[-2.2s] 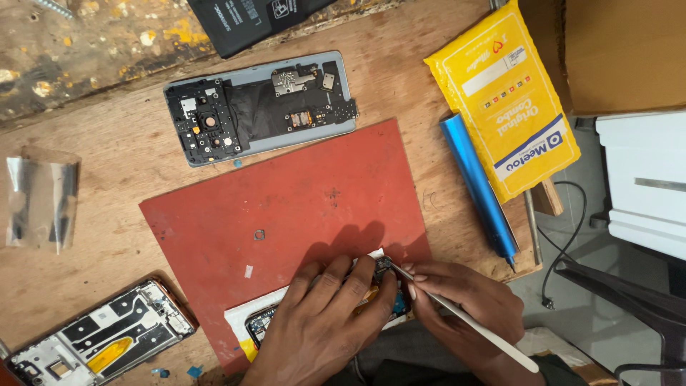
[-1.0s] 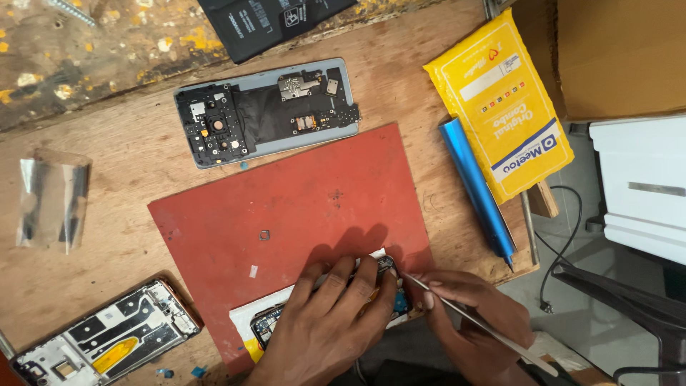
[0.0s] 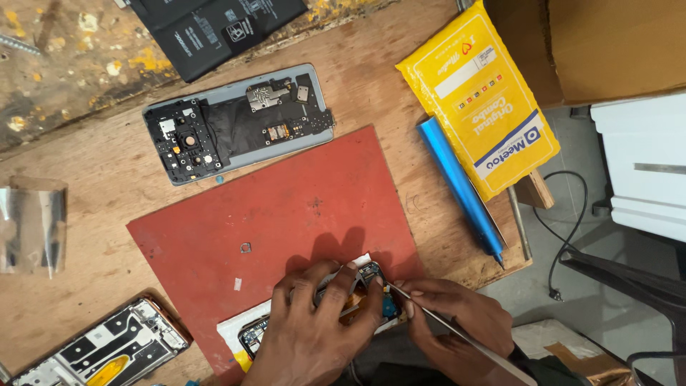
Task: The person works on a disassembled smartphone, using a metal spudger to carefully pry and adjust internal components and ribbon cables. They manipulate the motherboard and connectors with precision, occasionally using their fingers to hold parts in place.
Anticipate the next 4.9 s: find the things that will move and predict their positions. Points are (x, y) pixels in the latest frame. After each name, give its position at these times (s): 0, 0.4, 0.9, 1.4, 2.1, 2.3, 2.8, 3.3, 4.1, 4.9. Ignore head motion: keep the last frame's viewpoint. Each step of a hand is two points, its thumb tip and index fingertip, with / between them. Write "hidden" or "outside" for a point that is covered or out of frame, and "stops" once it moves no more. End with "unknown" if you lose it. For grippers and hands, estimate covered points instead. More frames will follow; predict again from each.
metal tweezers (spudger tool): (461, 333) (445, 340) (458, 331) (492, 316) (411, 276) (407, 275) (402, 300) (394, 312) (408, 311) (394, 306)
left hand: (359, 314)/(371, 286) (358, 318)/(373, 286) (364, 315)/(370, 283) (356, 315)/(369, 280) (370, 321)/(364, 284) (359, 316)/(368, 289) (363, 319)/(368, 286) (359, 321)/(369, 284) (362, 331)/(366, 291) (358, 327)/(368, 290)
right hand: (404, 300)/(420, 296) (399, 304)/(408, 296) (406, 300)/(418, 291) (452, 291)/(428, 282) (391, 281)/(394, 267) (390, 280)/(395, 265) (404, 288)/(400, 267) (404, 296)/(390, 272) (417, 300)/(402, 272) (403, 305)/(390, 278)

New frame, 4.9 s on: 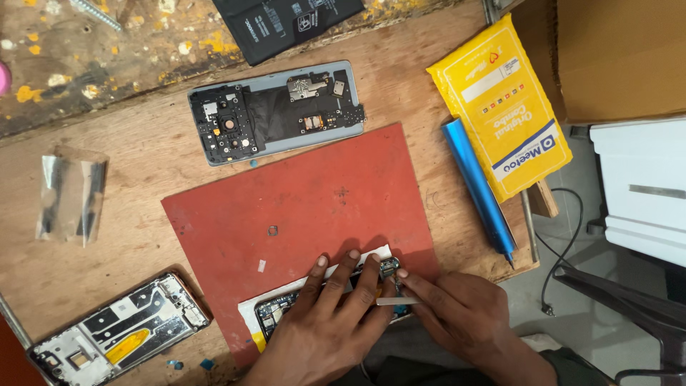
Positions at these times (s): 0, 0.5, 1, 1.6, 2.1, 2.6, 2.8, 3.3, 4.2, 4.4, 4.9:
metal tweezers (spudger tool): (407, 300) (404, 303) (406, 304) (400, 305) (404, 315) (400, 309) (394, 310) (394, 311) (417, 295) (432, 296) (418, 291)
left hand: (373, 318)/(384, 282) (374, 319)/(384, 279) (376, 319)/(384, 285) (373, 317)/(376, 283) (367, 317)/(381, 276) (371, 320)/(379, 280) (371, 320)/(380, 280) (371, 319)/(382, 277) (376, 323)/(378, 275) (385, 329)/(372, 274) (384, 326)/(367, 274)
right hand: (415, 301)/(406, 272) (412, 302)/(405, 273) (409, 301)/(406, 269) (409, 305)/(400, 271) (415, 301)/(408, 277) (414, 305)/(402, 273) (406, 306)/(402, 277) (407, 303)/(401, 274) (414, 293)/(415, 275) (418, 290)/(423, 270) (404, 291)/(401, 275)

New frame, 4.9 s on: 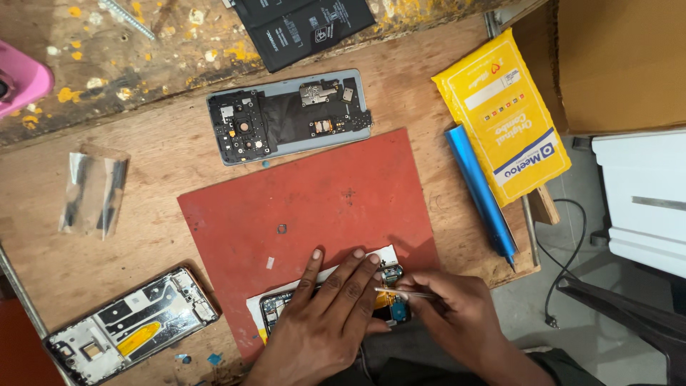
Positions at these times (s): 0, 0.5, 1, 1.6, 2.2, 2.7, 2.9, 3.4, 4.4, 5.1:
metal tweezers (spudger tool): (420, 295) (413, 288) (424, 294) (418, 294) (418, 293) (416, 291) (409, 309) (395, 312) (398, 310) (394, 301)
left hand: (387, 328)/(370, 276) (384, 319)/(368, 281) (357, 318)/(359, 290) (356, 325)/(356, 295) (363, 324)/(359, 291) (361, 328)/(365, 300) (364, 331)/(365, 302) (359, 326)/(361, 309) (361, 326)/(365, 303) (362, 319)/(364, 298)
right hand: (407, 295)/(404, 279) (401, 288)/(405, 276) (405, 307)/(407, 277) (395, 306)/(403, 275) (396, 305)/(406, 275) (397, 302)/(405, 272) (406, 309)/(403, 290) (404, 311)/(399, 291) (406, 308)/(397, 283) (407, 303)/(396, 277)

